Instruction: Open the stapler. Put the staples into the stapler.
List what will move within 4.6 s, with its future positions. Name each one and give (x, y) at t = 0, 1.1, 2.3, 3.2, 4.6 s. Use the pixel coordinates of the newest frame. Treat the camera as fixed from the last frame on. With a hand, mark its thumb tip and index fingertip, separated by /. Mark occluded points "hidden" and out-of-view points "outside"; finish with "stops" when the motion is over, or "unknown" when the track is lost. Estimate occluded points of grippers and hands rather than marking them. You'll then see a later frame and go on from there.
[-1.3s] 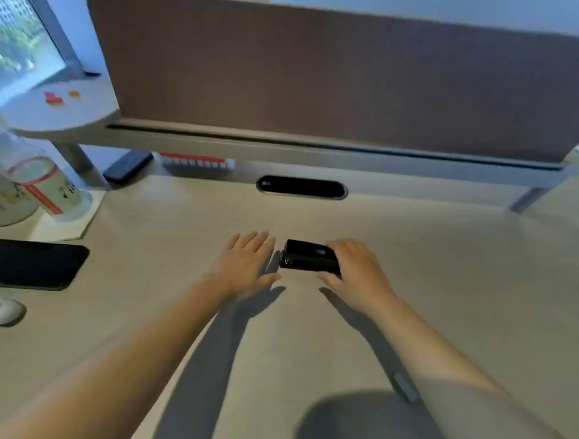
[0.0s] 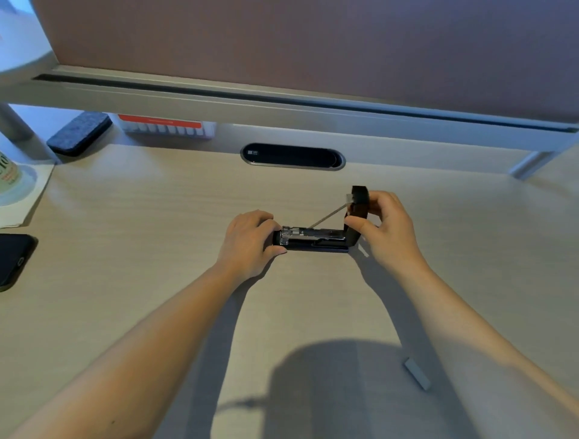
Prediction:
black stapler: (318, 238) (333, 251) (341, 432) (341, 438) (311, 428)
silver strip of staples: (417, 374) hidden (317, 416) (305, 416) (288, 389)
left hand: (284, 247)/(276, 228) (292, 263)/(284, 246) outside/(287, 404) outside/(286, 403) (248, 418)/(244, 379)
right hand: (344, 214)/(349, 195) (375, 325)/(397, 290) outside/(321, 424) outside/(303, 426) outside/(422, 413)

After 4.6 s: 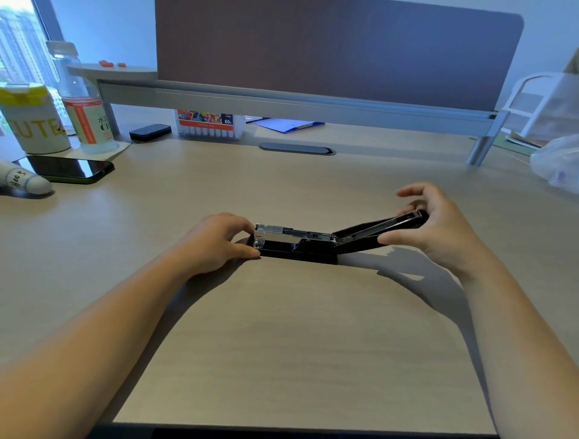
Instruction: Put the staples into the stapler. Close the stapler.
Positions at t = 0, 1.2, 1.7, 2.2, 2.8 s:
black stapler: (312, 244) (316, 239) (316, 241) (312, 216) (309, 168)
left hand: (261, 249)/(258, 229) (287, 253)/(291, 189) (285, 254)/(289, 196) (283, 225)/(277, 209) (289, 174)/(282, 168)
right hand: (375, 235)/(390, 193) (323, 250)/(330, 214) (336, 258)/(340, 230) (330, 231)/(331, 209) (324, 177)/(332, 157)

